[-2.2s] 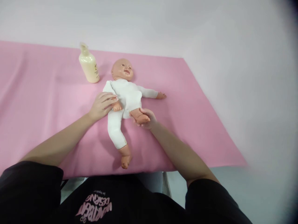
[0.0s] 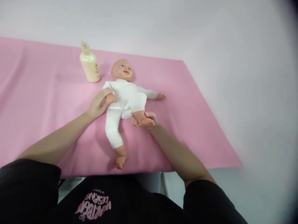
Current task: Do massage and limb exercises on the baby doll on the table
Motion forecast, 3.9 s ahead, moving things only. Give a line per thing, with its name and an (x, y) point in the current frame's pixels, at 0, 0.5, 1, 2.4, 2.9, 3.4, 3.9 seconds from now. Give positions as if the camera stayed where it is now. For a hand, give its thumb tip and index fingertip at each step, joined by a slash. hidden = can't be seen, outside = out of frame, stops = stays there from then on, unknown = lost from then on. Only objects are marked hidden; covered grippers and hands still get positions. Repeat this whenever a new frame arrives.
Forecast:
left hand: (113, 103)/(113, 92) (86, 83)/(84, 81) (94, 88)/(87, 77) unknown

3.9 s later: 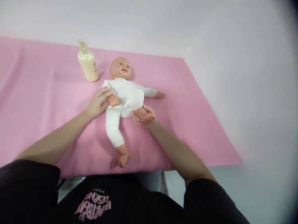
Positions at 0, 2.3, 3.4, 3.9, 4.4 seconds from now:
left hand: (114, 103)/(113, 95) (106, 97)/(104, 86) (106, 95)/(104, 85) (78, 83)/(84, 80) (92, 87)/(90, 80)
right hand: (140, 103)/(134, 113) (152, 125)/(136, 129) (143, 108)/(133, 116) (133, 126)/(130, 129) (148, 140)/(133, 138)

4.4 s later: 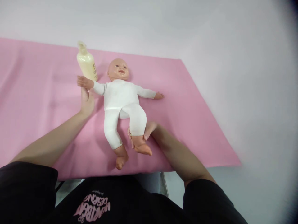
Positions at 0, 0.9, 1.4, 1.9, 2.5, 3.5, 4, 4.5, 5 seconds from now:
left hand: (91, 88)/(89, 81) (110, 102)/(112, 93) (83, 82)/(84, 81) (105, 97)/(102, 87) (110, 102)/(114, 95) (80, 84)/(83, 82) (90, 87)/(86, 80) (109, 101)/(110, 91) (110, 102)/(115, 97)
right hand: (147, 141)/(132, 139) (135, 105)/(131, 113) unknown

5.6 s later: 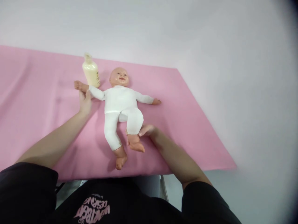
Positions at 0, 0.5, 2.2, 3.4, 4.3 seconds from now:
left hand: (88, 89)/(88, 86) (89, 91)/(94, 90) (112, 123)/(119, 127) (105, 114)/(109, 124) (99, 159)/(111, 151)
right hand: (139, 135)/(127, 135) (139, 127)/(130, 130) (148, 94)/(145, 92) (135, 97)/(139, 88) (149, 92)/(151, 87)

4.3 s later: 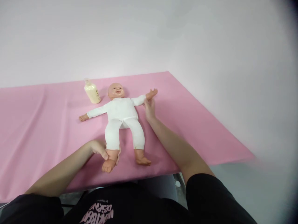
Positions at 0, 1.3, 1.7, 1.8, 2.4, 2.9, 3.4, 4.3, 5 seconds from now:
left hand: (107, 164)/(116, 156) (110, 124)/(115, 130) (114, 137)/(115, 143) (110, 147)/(114, 148) (110, 124)/(115, 133) (109, 119)/(114, 128) (106, 157)/(119, 158) (97, 123)/(104, 135) (108, 120)/(112, 130)
right hand: (144, 99)/(146, 94) (129, 115)/(126, 110) (147, 100)/(149, 96) (149, 100)/(151, 97) (140, 104)/(143, 97) (131, 114)/(125, 112) (141, 104)/(144, 97) (142, 104)/(145, 96) (130, 114)/(127, 109)

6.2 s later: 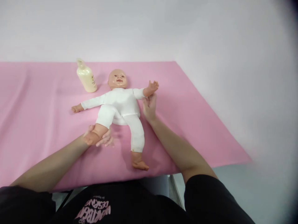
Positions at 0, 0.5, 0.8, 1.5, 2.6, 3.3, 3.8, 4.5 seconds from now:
left hand: (93, 124)/(101, 132) (104, 114)/(108, 125) (105, 115)/(110, 125) (106, 121)/(112, 132) unknown
right hand: (143, 98)/(147, 89) (131, 107)/(125, 103) (131, 107)/(124, 104) (132, 106)/(129, 99) (139, 102)/(140, 91) (136, 103)/(136, 94) (151, 94)/(154, 93) (150, 94)/(155, 91)

